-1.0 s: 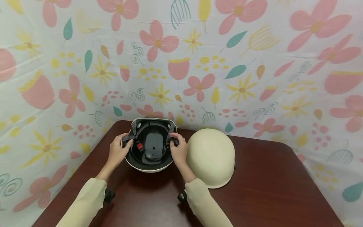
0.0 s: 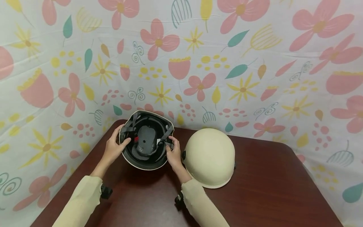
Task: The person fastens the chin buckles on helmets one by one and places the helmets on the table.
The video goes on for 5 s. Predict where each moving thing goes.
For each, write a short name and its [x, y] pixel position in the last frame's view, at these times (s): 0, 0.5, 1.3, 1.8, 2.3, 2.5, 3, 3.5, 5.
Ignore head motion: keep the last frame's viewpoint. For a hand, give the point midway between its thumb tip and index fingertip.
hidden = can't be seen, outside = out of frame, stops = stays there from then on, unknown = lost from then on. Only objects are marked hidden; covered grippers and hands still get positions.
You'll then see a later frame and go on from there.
cream helmet with black lining: [146, 140] [146, 138] [151, 139] [153, 139] [154, 139] [154, 139] [149, 139] [148, 140] [144, 137]
left hand: [132, 131] [134, 129] [141, 128] [143, 127] [145, 128] [144, 129] [141, 130] [141, 130] [133, 133]
right hand: [173, 141] [172, 139] [166, 145] [153, 162] [153, 163] [153, 164] [151, 164] [157, 144] [165, 122]

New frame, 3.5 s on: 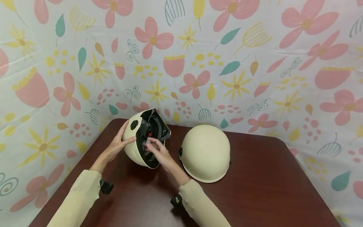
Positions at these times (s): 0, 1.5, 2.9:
left hand: [137, 128] [130, 132] [130, 131]
right hand: [153, 142] [161, 119] [162, 121]

